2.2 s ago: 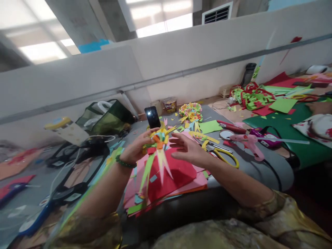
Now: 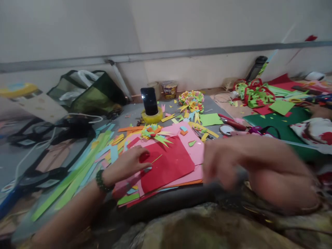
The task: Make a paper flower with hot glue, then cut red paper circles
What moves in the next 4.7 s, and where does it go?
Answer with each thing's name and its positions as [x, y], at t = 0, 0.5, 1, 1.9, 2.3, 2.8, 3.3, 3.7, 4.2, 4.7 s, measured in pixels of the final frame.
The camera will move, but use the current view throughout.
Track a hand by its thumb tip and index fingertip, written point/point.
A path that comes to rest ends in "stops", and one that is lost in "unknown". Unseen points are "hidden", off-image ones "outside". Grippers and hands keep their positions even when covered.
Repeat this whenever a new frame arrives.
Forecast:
red paper sheet: [167, 163] [167, 163] [167, 163] [167, 163] [167, 163] [159, 161] [163, 158] [163, 153] [165, 155] [165, 155]
white bottle cap: hidden hidden hidden hidden hidden [160, 170] [161, 167] [157, 163] [157, 169] [154, 173]
left hand: [151, 160]/[148, 156] [142, 169]/[147, 170] [130, 158]/[138, 155] [154, 189]/[158, 181] [153, 189]/[156, 182] [147, 189]/[147, 179] [151, 186]/[151, 179] [146, 178]/[152, 175] [143, 191]/[153, 182] [142, 193]/[151, 184]

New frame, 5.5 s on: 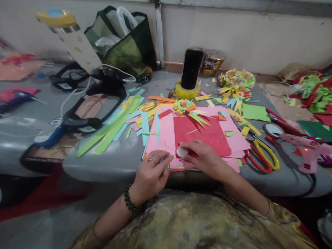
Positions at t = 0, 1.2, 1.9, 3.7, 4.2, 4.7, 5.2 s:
left hand: [165, 163]/[178, 155] [185, 163]/[183, 152] [187, 161]/[185, 155] unknown
right hand: [183, 155]/[178, 152] [278, 144]/[263, 142] [278, 147]/[267, 146] [262, 149]/[259, 145] [260, 149]/[254, 146] [242, 133]/[239, 133] [276, 114]/[268, 113]

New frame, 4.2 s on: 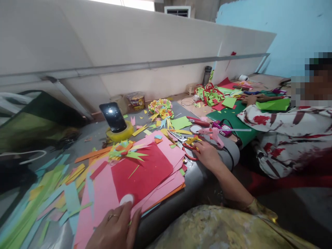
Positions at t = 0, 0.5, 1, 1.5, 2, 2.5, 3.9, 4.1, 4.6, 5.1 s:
yellow pen: hidden hidden [187, 128] [150, 194] [149, 193] [148, 192] [148, 192] [147, 192] [144, 192] [138, 198]
right hand: [194, 149]/[191, 149] [177, 145]/[178, 145] [180, 125]/[179, 125] [154, 188]/[153, 189] [170, 141]/[172, 141] [178, 118]/[178, 113] [169, 123]/[168, 124] [172, 124]/[169, 125] [180, 152]/[181, 156] [129, 200]/[128, 202]

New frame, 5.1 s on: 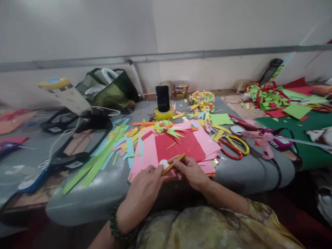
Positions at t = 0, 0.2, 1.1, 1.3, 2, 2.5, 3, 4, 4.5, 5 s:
yellow pen: [174, 164] [175, 163] [199, 148] [206, 144] [160, 147] [161, 147] [180, 169] [165, 189] [186, 171] [175, 146]
left hand: [160, 174]/[163, 172] [159, 173]/[163, 175] [163, 174]/[165, 174] [166, 176]/[168, 176] [172, 184]/[171, 185] [170, 185]/[170, 186] [165, 174]/[164, 175] [170, 163]/[161, 170] [167, 165]/[158, 174] [169, 184]/[167, 180]
right hand: [175, 159]/[168, 163] [174, 159]/[169, 163] [189, 146]/[194, 154] [196, 140]/[200, 147] [149, 152]/[160, 157] [151, 153]/[161, 156] [169, 169]/[171, 173] [161, 180]/[158, 182] [177, 168]/[176, 171] [164, 148]/[170, 155]

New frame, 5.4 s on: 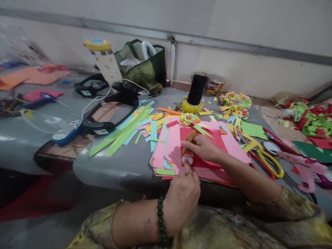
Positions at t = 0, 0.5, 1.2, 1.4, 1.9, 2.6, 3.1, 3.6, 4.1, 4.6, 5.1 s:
white bottle cap: [187, 160] [187, 160] [187, 160] [187, 160] [187, 160] [186, 158] [235, 180] [237, 151] stops
yellow pen: [188, 142] [189, 140] [231, 173] [234, 175] [238, 185] [250, 149] hidden hidden hidden hidden hidden
left hand: [190, 181]/[188, 173] [191, 183]/[189, 174] [195, 172]/[194, 180] [196, 176]/[199, 181] [202, 181]/[206, 187] [189, 162]/[187, 155] [232, 182]/[218, 142] [192, 138]/[178, 128] [188, 133]/[179, 127] [186, 133]/[179, 132] [185, 149]/[187, 145]
right hand: [179, 142]/[187, 152] [180, 139]/[194, 147] [233, 178]/[223, 175] [239, 182]/[227, 177] [251, 187]/[235, 185] [248, 159]/[240, 149] [232, 186]/[234, 172] [237, 152]/[235, 154] [219, 159]/[216, 156] [215, 166]/[217, 162] [227, 162]/[224, 158]

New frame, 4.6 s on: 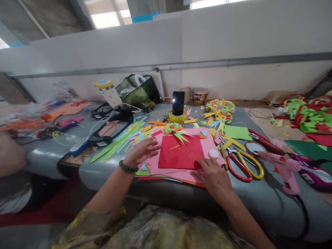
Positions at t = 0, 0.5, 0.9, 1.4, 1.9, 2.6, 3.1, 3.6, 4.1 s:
white bottle cap: [214, 154] [214, 154] [212, 153] [200, 151] [174, 163] stops
left hand: [160, 140]/[156, 139] [161, 153]/[164, 150] [162, 163]/[168, 164] [158, 161]/[167, 164] [157, 162]/[167, 164] [157, 162]/[167, 163] [160, 165]/[173, 164] [159, 165]/[175, 161] [162, 169]/[173, 167]
right hand: [191, 168]/[195, 165] [199, 164]/[199, 160] [213, 155]/[212, 157] [199, 153]/[200, 149] [174, 167]/[173, 162] [173, 167]/[173, 163] [174, 166]/[172, 165] stops

